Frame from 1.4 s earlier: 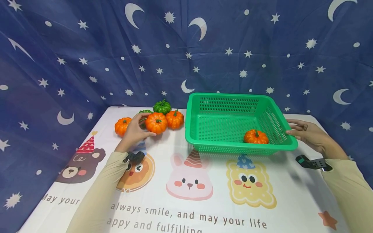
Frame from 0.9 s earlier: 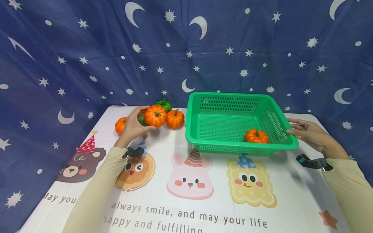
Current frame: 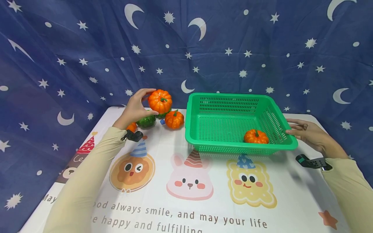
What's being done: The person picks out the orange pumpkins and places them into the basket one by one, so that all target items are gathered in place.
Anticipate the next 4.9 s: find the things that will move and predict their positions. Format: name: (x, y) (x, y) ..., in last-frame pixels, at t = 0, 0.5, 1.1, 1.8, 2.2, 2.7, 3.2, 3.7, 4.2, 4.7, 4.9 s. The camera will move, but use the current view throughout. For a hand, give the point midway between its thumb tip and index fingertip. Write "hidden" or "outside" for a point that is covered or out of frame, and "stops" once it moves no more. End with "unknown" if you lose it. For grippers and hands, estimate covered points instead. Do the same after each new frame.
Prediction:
orange toy pumpkin: (160, 102) (166, 95) (182, 89) (205, 87) (218, 89) (232, 93) (244, 97) (250, 100) (253, 103) stops
left hand: (157, 102) (163, 96) (179, 90) (202, 87) (216, 89) (230, 93) (242, 96) (248, 100) (251, 101) stops

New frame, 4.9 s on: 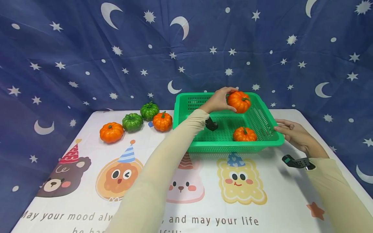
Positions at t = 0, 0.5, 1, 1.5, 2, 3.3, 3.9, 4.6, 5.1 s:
orange toy pumpkin: (239, 102) (238, 103) (240, 105) (241, 110) (240, 114) (237, 117) stops
left hand: (237, 101) (237, 102) (239, 104) (240, 109) (239, 112) (236, 115) (238, 116) (235, 117) (234, 117)

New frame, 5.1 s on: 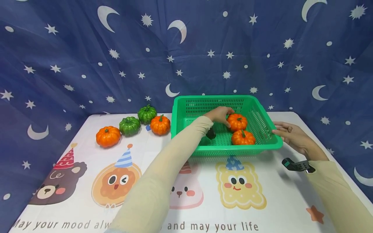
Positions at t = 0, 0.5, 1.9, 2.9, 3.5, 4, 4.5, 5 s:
left hand: (232, 119) (234, 116) (226, 107) (196, 109) (181, 111) (172, 112) (163, 112) (158, 117)

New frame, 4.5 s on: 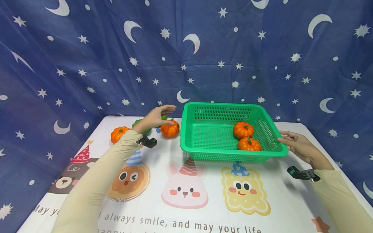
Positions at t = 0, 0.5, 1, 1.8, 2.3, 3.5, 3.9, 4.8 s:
left hand: (174, 116) (169, 120) (167, 124) (167, 125) stops

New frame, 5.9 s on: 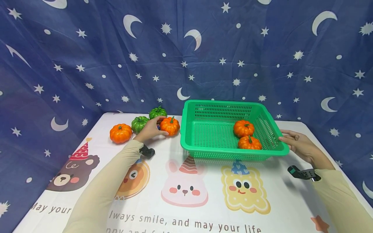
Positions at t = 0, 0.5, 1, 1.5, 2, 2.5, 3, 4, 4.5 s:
orange toy pumpkin: (170, 126) (169, 126) (168, 124) (167, 120) (167, 116) (165, 112) (163, 110) (169, 107) (181, 105)
left hand: (167, 125) (166, 125) (166, 124) (165, 120) (164, 116) (162, 112) (161, 110) (166, 105) (178, 104)

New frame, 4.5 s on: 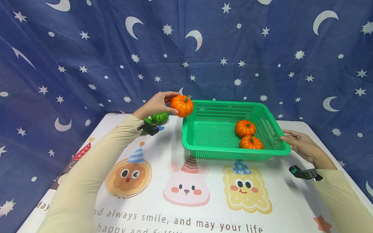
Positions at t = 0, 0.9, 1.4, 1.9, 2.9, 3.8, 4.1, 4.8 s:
orange toy pumpkin: (182, 106) (203, 107) (211, 110) (220, 113) (231, 123) (235, 130) stops
left hand: (179, 104) (200, 105) (209, 107) (218, 110) (230, 120) (234, 126) stops

